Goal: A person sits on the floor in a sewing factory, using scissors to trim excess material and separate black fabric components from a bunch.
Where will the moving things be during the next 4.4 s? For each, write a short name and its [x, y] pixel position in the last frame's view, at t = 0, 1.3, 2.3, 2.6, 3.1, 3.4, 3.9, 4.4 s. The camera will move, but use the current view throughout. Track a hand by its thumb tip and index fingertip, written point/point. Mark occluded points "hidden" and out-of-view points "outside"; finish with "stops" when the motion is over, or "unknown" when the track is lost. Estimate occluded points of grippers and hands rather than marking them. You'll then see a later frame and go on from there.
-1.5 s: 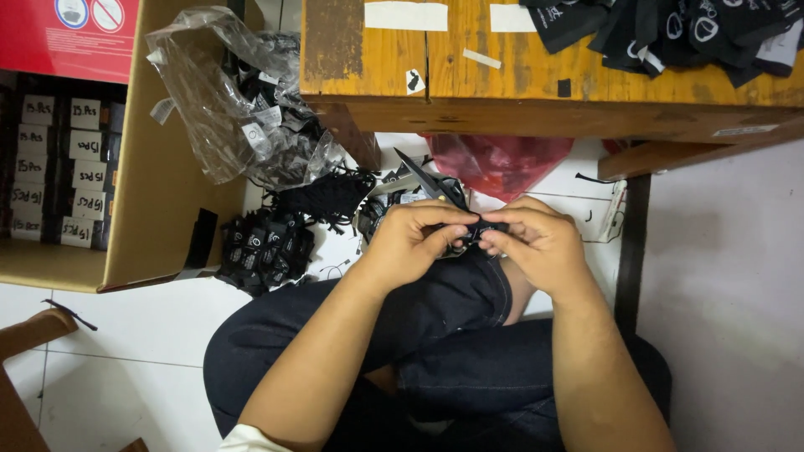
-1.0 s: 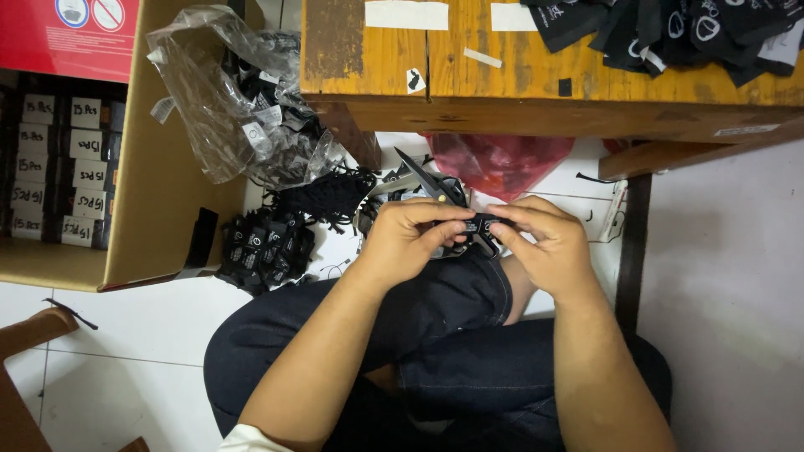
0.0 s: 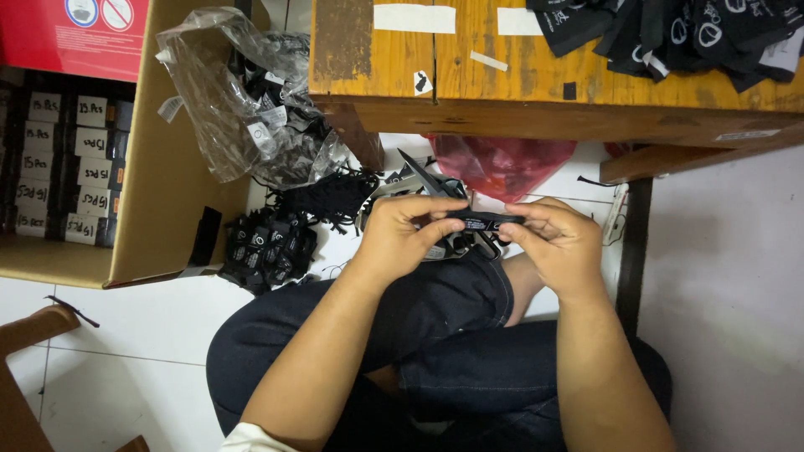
black fabric label with white print: [482, 222] [477, 226] [481, 235] [479, 237] [475, 236] [471, 231] [473, 227] [474, 244]
left hand: [463, 227]/[461, 204] [458, 226]/[458, 215] [466, 236]/[469, 222] [461, 238]/[467, 223] [457, 236]/[462, 223] [454, 229]/[456, 215] [450, 227]/[451, 215] [457, 241]/[459, 233]
right hand: [505, 227]/[508, 206] [483, 233]/[487, 212] [465, 246]/[482, 237] [470, 250]/[478, 242] [470, 249]/[474, 239] [470, 241]/[474, 237] [478, 240]/[482, 237] [456, 252]/[474, 244]

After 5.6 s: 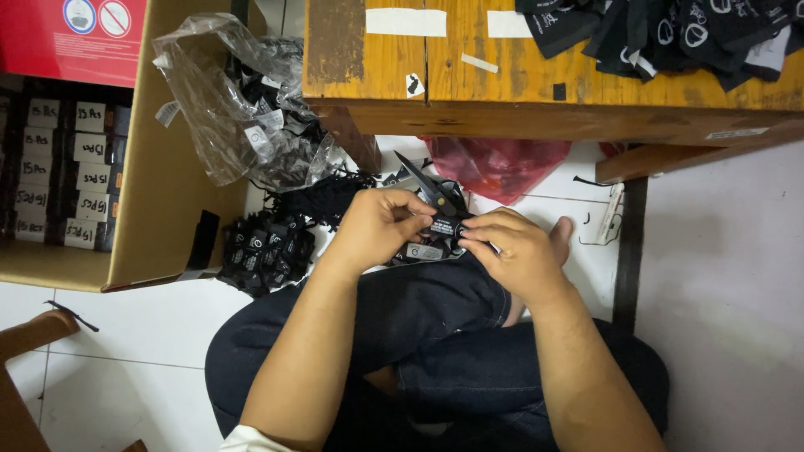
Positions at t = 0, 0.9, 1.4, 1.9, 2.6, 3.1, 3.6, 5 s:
black fabric label with white print: [448, 227] [439, 227] [418, 234] [425, 231] [451, 205] [444, 217] [433, 228] [435, 237]
short black cord: hidden hidden hidden hidden [387, 211] [410, 229] hidden hidden
left hand: [425, 224]/[430, 216] [342, 216]/[342, 217] [327, 202]/[335, 196] [326, 186]/[322, 194] [393, 206]/[390, 194] [407, 224]/[416, 191] [432, 251]/[444, 211] [444, 254]/[456, 223]
right hand: [464, 238]/[467, 238] [459, 238]/[461, 238] [438, 243]/[438, 241] [438, 242]/[439, 240] [466, 224]/[470, 218] [466, 231]/[468, 225] [453, 241]/[453, 239] [443, 240]/[447, 234]

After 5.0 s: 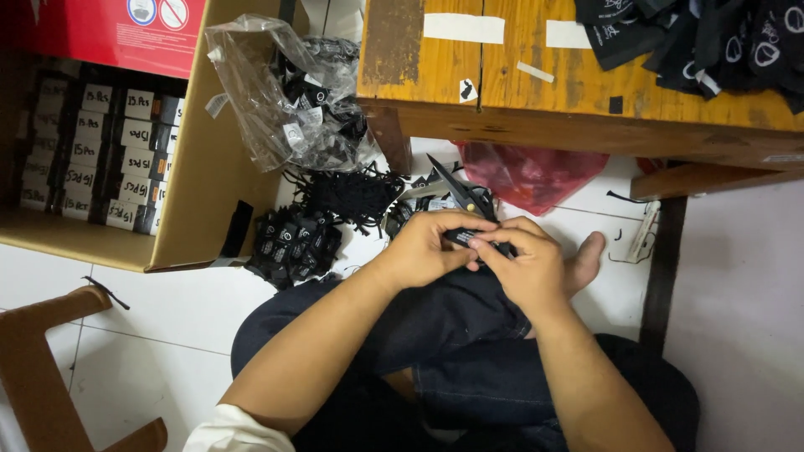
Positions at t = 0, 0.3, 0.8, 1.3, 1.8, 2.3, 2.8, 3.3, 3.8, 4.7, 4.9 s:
black fabric label with white print: [467, 239] [472, 243] [478, 229] [490, 224] [507, 225] [505, 223] [495, 226] [489, 225] [488, 237] stops
short black cord: hidden [496, 218] [502, 219] [513, 212] [524, 210] [515, 213] [514, 217] [512, 220] [489, 229] hidden hidden
left hand: [476, 256]/[491, 227] [477, 261]/[498, 235] [474, 254]/[477, 207] [481, 246]/[476, 241] [475, 248]/[495, 229] [484, 235]/[489, 227] [494, 238]/[498, 230] [485, 234]/[491, 224] [476, 233]/[476, 220] [477, 242]/[482, 232] [476, 239]/[483, 229]
right hand: [475, 243]/[480, 237] [473, 242]/[491, 233] [482, 235]/[487, 235] [492, 222]/[495, 221] [506, 219]/[506, 222] [511, 217]/[510, 229] [498, 227]/[497, 230] [495, 228]/[494, 230] [485, 238]/[492, 232] [491, 235]/[499, 242] [492, 232]/[492, 229]

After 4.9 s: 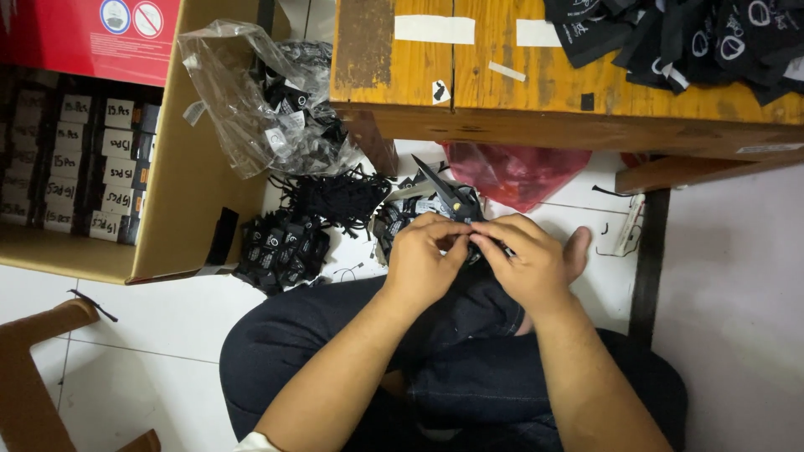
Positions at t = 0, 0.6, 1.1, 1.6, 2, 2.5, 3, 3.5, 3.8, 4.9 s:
black fabric label with white print: [475, 242] [474, 242] [483, 229] [487, 221] [482, 219] [486, 223] [485, 222] [481, 225] [481, 225] [485, 231]
left hand: [463, 240]/[469, 229] [463, 233]/[471, 222] [474, 245]/[484, 228] [478, 241]/[484, 236] [471, 229]/[473, 227] [473, 231]/[476, 228] [466, 231]/[469, 227] [460, 224]/[462, 222] [456, 221]/[457, 219] [475, 243]/[465, 224]
right hand: [478, 233]/[477, 229] [472, 231]/[471, 226] [491, 241]/[483, 244] [491, 240]/[485, 235] [492, 237]/[492, 217] [490, 231]/[484, 235] [489, 231]/[490, 235] [494, 225]/[501, 233] [494, 226]/[510, 237] [498, 231]/[516, 237]

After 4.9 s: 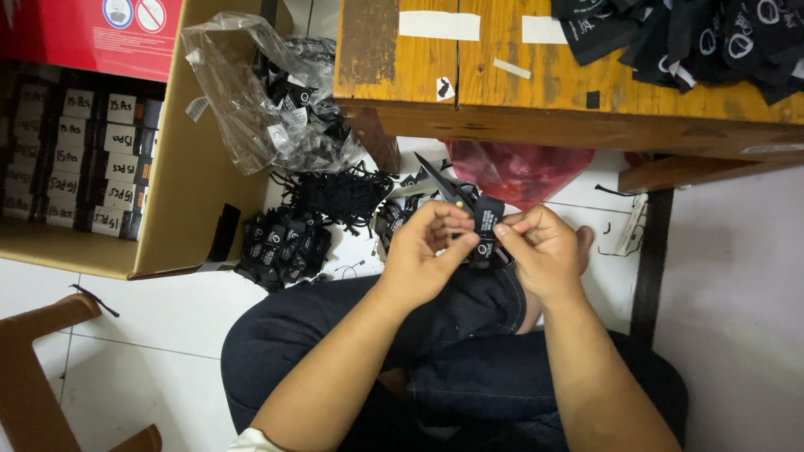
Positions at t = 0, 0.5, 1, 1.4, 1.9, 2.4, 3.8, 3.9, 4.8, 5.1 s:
black fabric label with white print: [486, 229] [477, 239] [479, 238] [479, 240] [478, 242] [481, 243] [484, 258] [484, 260] [479, 252] [480, 253]
left hand: [476, 240]/[466, 221] [477, 245]/[475, 233] [477, 250]/[476, 237] [477, 251]/[479, 234] [480, 262]/[481, 237] [479, 257]/[484, 241] [468, 272]/[476, 241] [468, 274]/[476, 243] [466, 274]/[475, 246] [462, 277]/[474, 249]
right hand: [498, 229]/[516, 234] [488, 239]/[500, 237] [487, 248]/[496, 229] [483, 253]/[494, 241] [483, 259]/[488, 247] [490, 262]/[492, 244] [476, 270]/[482, 249] [477, 268]/[483, 251] [475, 270]/[485, 252] [477, 280]/[484, 269]

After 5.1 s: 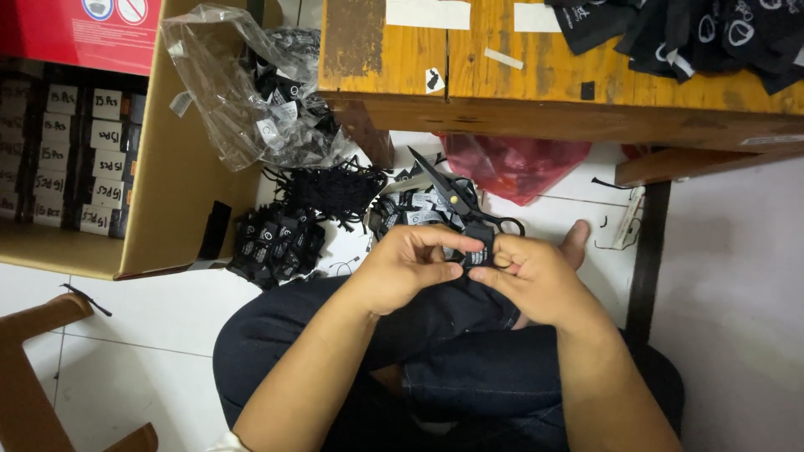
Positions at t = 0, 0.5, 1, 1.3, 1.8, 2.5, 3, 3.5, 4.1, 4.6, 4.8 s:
black fabric label with white print: [477, 250] [476, 253] [479, 252] [479, 253] [482, 239] [492, 233] [485, 243] [488, 242] [488, 243] [491, 228] [494, 231]
right hand: [475, 277]/[482, 266] [481, 277]/[490, 284] [486, 271]/[493, 280] [487, 266]/[492, 278] [490, 248]/[491, 256] [504, 256]/[499, 257] [489, 257]/[495, 266] [486, 258]/[499, 275] [483, 257]/[503, 277] [490, 243]/[500, 269] [492, 244]/[501, 271]

